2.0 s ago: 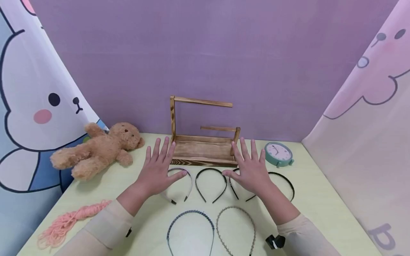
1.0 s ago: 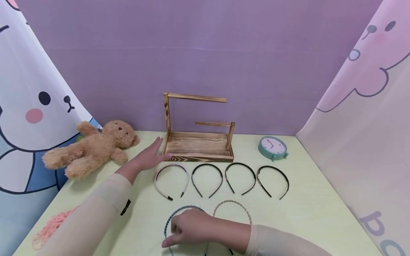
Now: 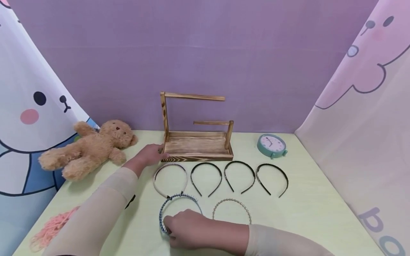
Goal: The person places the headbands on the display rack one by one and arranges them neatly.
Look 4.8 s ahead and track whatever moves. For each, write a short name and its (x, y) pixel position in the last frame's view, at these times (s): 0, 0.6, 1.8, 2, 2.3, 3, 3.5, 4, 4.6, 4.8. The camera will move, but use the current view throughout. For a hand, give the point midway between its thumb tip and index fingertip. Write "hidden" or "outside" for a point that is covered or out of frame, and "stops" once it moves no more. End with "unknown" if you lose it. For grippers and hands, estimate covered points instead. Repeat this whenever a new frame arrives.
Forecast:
blue beaded headband: (179, 214) (180, 158) (224, 129) (227, 130) (226, 130) (223, 129) (226, 128) stops
right hand: (172, 238) (185, 176) (223, 142) (225, 143) (226, 144) (223, 136) (225, 143) (232, 136) (216, 213) (215, 233)

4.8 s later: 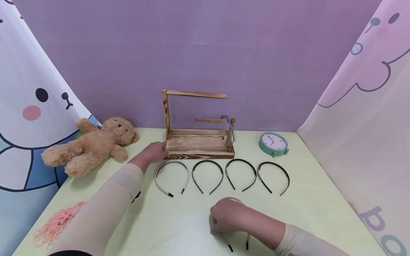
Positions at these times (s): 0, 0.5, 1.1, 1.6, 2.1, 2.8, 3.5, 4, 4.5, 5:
thin pearl headband: (232, 223) (216, 212) (194, 199) (194, 135) (204, 127) (219, 131) stops
black headband with silver rhinestones: (274, 178) (274, 178) (274, 178) (274, 178) (274, 178) (274, 178) (274, 178) (274, 178) (271, 174) (264, 146)
right hand: (216, 230) (214, 236) (211, 197) (207, 143) (213, 132) (223, 138) (231, 144) (260, 167) (261, 169) (260, 146)

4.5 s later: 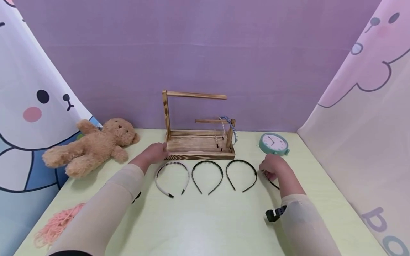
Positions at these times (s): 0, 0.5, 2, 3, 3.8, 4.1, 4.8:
black headband with silver rhinestones: (270, 175) (263, 146) (207, 129) stops
black headband with purple rhinestones: (241, 175) (241, 175) (241, 175) (241, 175) (242, 172) (253, 154) (236, 98)
right hand: (261, 170) (260, 147) (209, 132) (220, 141) (233, 168) (244, 148) (237, 102)

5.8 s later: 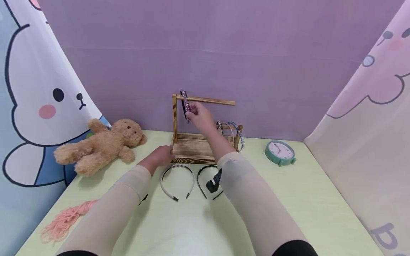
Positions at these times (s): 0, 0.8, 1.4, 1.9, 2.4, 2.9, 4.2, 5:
black headband with gold rhinestones: (210, 181) (210, 181) (210, 181) (215, 182) (221, 176) (206, 148) (227, 101) (194, 110)
right hand: (186, 110) (185, 116) (199, 163) (204, 178) (208, 172) (212, 147) (227, 104) (197, 111)

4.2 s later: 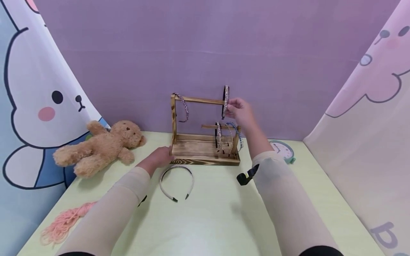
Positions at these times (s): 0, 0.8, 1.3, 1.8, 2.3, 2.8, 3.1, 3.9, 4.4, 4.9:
black headband with gold rhinestones: (226, 102) (192, 111) stops
pale pink headband: (177, 183) (177, 183) (177, 183) (177, 183) (180, 184) (189, 186) (188, 181) (206, 140) (242, 103) (251, 103)
right hand: (225, 105) (195, 111) (200, 113) (184, 148) (180, 180) (176, 197) (180, 189) (209, 145) (242, 112) (244, 107)

